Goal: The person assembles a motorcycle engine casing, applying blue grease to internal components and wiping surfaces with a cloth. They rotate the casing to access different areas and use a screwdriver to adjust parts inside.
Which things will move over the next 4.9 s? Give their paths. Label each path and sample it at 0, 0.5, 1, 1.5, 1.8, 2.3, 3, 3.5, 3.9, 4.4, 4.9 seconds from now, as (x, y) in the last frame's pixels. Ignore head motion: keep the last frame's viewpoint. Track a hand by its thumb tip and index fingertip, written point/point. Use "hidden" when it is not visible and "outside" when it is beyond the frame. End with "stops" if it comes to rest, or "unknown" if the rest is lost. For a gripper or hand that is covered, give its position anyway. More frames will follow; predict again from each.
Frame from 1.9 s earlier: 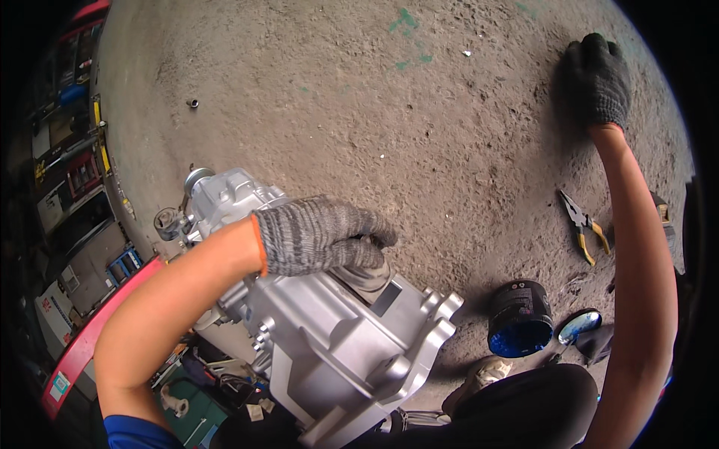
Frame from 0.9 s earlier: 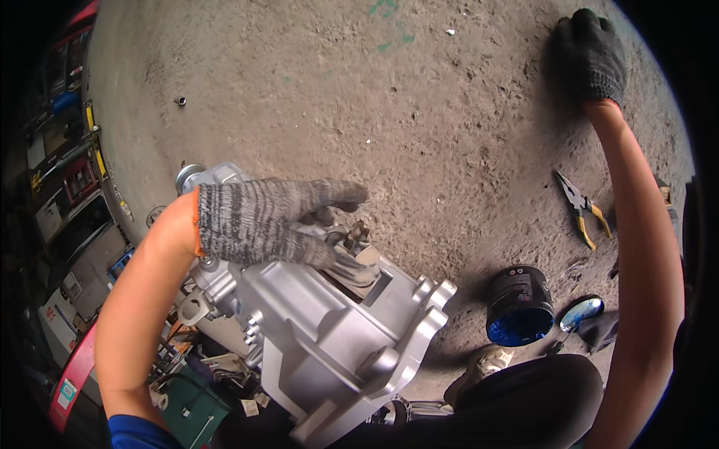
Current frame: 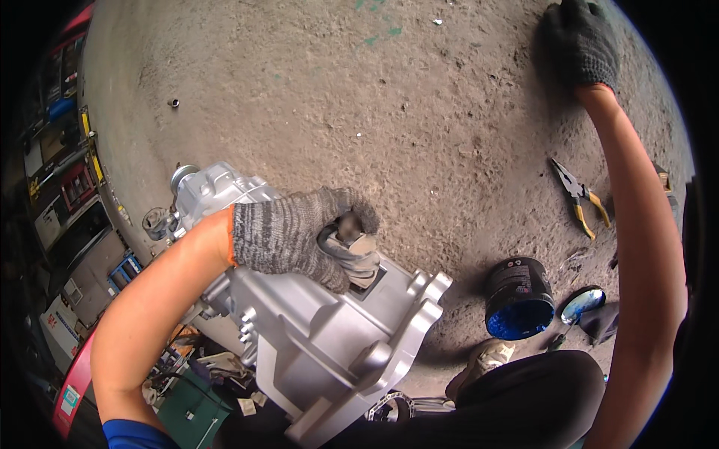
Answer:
left hand: (337, 295)/(370, 231) (330, 297)/(361, 237) (347, 299)/(384, 234) (320, 242)/(319, 199) (333, 275)/(338, 228) (356, 289)/(344, 224) (366, 296)/(344, 228) (362, 298)/(342, 228) (348, 281)/(337, 232) (321, 263)/(323, 229) (328, 266)/(326, 236)

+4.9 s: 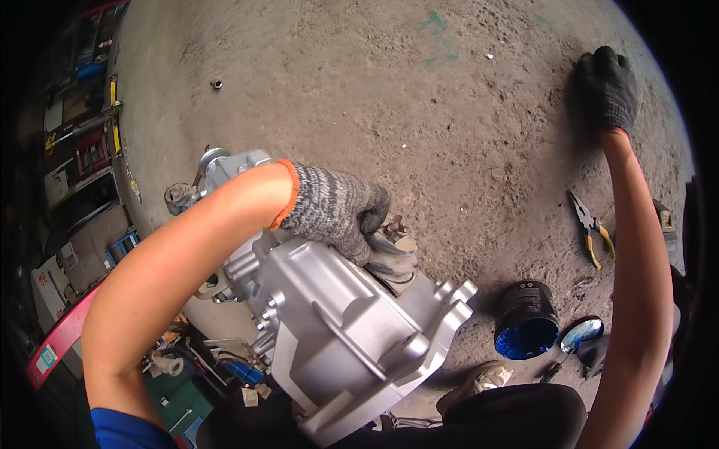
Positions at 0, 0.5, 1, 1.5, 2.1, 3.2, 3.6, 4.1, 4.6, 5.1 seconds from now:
dusty gray rubber boot: (392, 258) (398, 256) (395, 258) (398, 263) (400, 265) (423, 270) (434, 272) (425, 278) (408, 263) (412, 263)
left hand: (362, 263)/(360, 236) (391, 288)/(374, 237) (398, 270)/(390, 232) (362, 251)/(375, 236) (366, 250)/(377, 231) (389, 256)/(404, 246) (400, 245)/(415, 243) (392, 255)/(409, 251) (368, 240)/(375, 241) (367, 255)/(373, 251)
right hand: (588, 55)/(597, 60) (588, 55)/(598, 62) (586, 52)/(594, 56) (593, 69)/(599, 71) (593, 72)/(597, 72) (604, 85)/(607, 85) (608, 85)/(614, 89) (601, 85)/(605, 81) (606, 85)/(608, 82) (609, 87)/(611, 84)

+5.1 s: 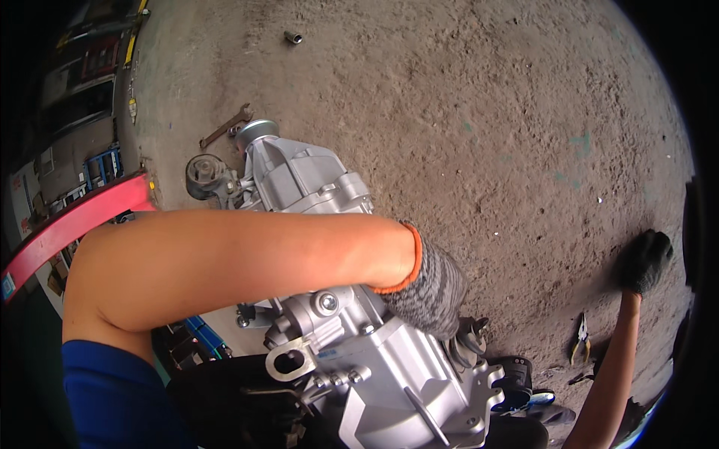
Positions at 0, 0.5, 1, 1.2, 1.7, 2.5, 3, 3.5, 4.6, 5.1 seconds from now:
dusty gray rubber boot: (467, 343) (465, 343) (464, 343) (463, 342) (459, 342) (463, 341) (459, 342) (454, 340) (463, 343) (463, 321)
left hand: (432, 326)/(429, 316) (406, 348)/(427, 319) (420, 345)/(438, 320) (422, 343)/(438, 325) (418, 351)/(452, 311) (415, 343)/(438, 328) (434, 322)/(454, 310) (428, 320)/(438, 306) (458, 328)/(447, 314) (464, 350)/(479, 287)
right hand: (646, 238)/(648, 238) (644, 236)/(646, 237) (643, 234)/(648, 233) (644, 231)/(648, 236) (644, 232)/(648, 236) (644, 230)/(647, 231) (644, 235)/(648, 235) (645, 229)/(647, 234) (641, 232)/(644, 235) (651, 222)/(655, 221)

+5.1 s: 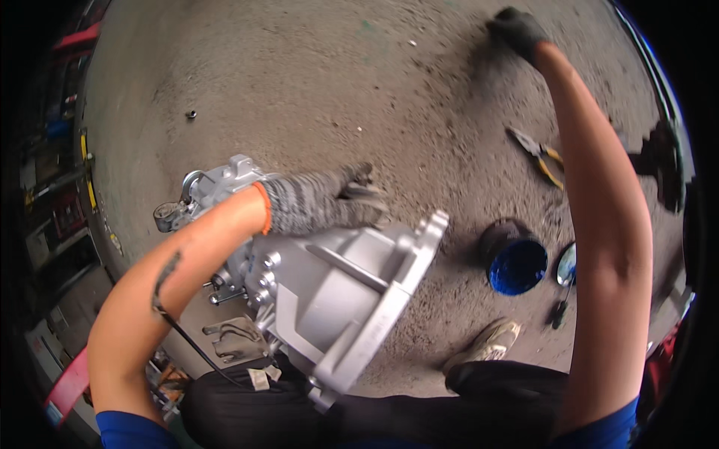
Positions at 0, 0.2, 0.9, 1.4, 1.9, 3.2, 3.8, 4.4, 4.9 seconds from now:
silver metal gearbox casing: (309, 269) (309, 276) (297, 269) (295, 267) (291, 265) (299, 239) (297, 231) (303, 257) (318, 263)
dusty gray rubber boot: (366, 202) hidden hidden hidden hidden hidden hidden (348, 208) (348, 208)
left hand: (374, 218)/(370, 174) (343, 193)/(351, 181) (356, 192)/(363, 176) (351, 188)/(359, 170) (348, 175)/(349, 177) (374, 187)/(351, 174) (376, 195)/(363, 198) (376, 157)/(365, 149) (258, 244)/(256, 206)
right hand: (499, 19)/(507, 16) (547, 116)/(552, 101) (348, 211)/(357, 206) (355, 210)/(361, 197) (343, 216)/(345, 210) (347, 217)/(352, 209) (337, 217)/(344, 206) (346, 227)/(354, 216) (386, 242)/(390, 233)

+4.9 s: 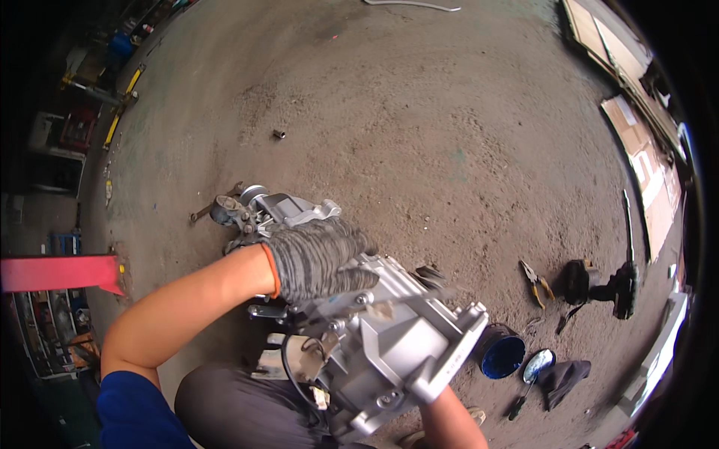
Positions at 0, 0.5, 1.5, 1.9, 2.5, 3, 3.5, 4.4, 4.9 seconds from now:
silver metal gearbox casing: (359, 314) (349, 280) (336, 291) (333, 290) (338, 293) (339, 292) (334, 295) (335, 287) (358, 294)
left hand: (369, 275)/(366, 246) (365, 306)/(372, 288) (348, 298)/(355, 294) (347, 302)/(353, 294) (348, 300)/(354, 294) (345, 305)/(346, 299) (344, 305)/(355, 297) (360, 299)/(367, 292) (355, 293)/(350, 286)
right hand: (409, 319)/(412, 313) (528, 318)/(527, 312) (422, 282)/(424, 284) (424, 276)/(423, 283) (423, 274)/(425, 283) (419, 292)/(427, 284) (419, 284)/(429, 280) (424, 289)/(418, 277) (408, 278)/(411, 276)

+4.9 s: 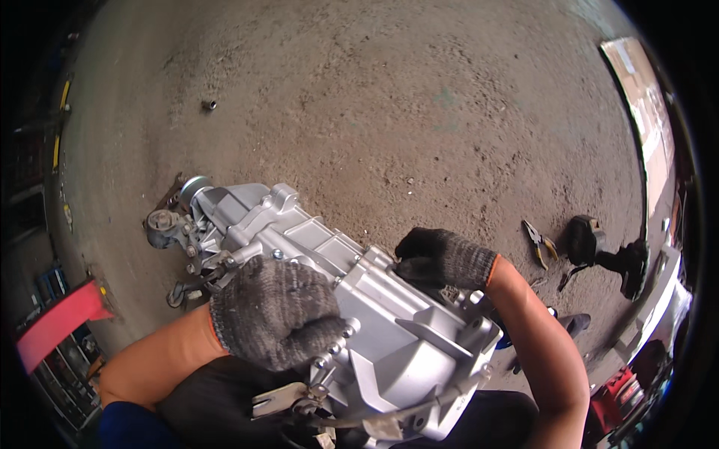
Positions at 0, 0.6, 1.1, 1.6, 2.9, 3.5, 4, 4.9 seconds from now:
silver metal gearbox casing: (343, 309) (442, 369) (406, 357) (423, 375) (366, 342) stops
dusty gray rubber boot: (420, 277) (432, 263) stops
left hand: (340, 329)/(331, 320) (314, 191)/(302, 148) (437, 247)/(410, 226) (478, 300)/(443, 244) outside outside outside outside/(386, 446)
right hand: (401, 268)/(403, 256) (568, 334)/(555, 325) (532, 385)/(525, 373) (521, 394)/(519, 377) (473, 405)/(472, 388) (461, 399)/(463, 386) (524, 354)/(529, 345) (534, 342)/(537, 339)

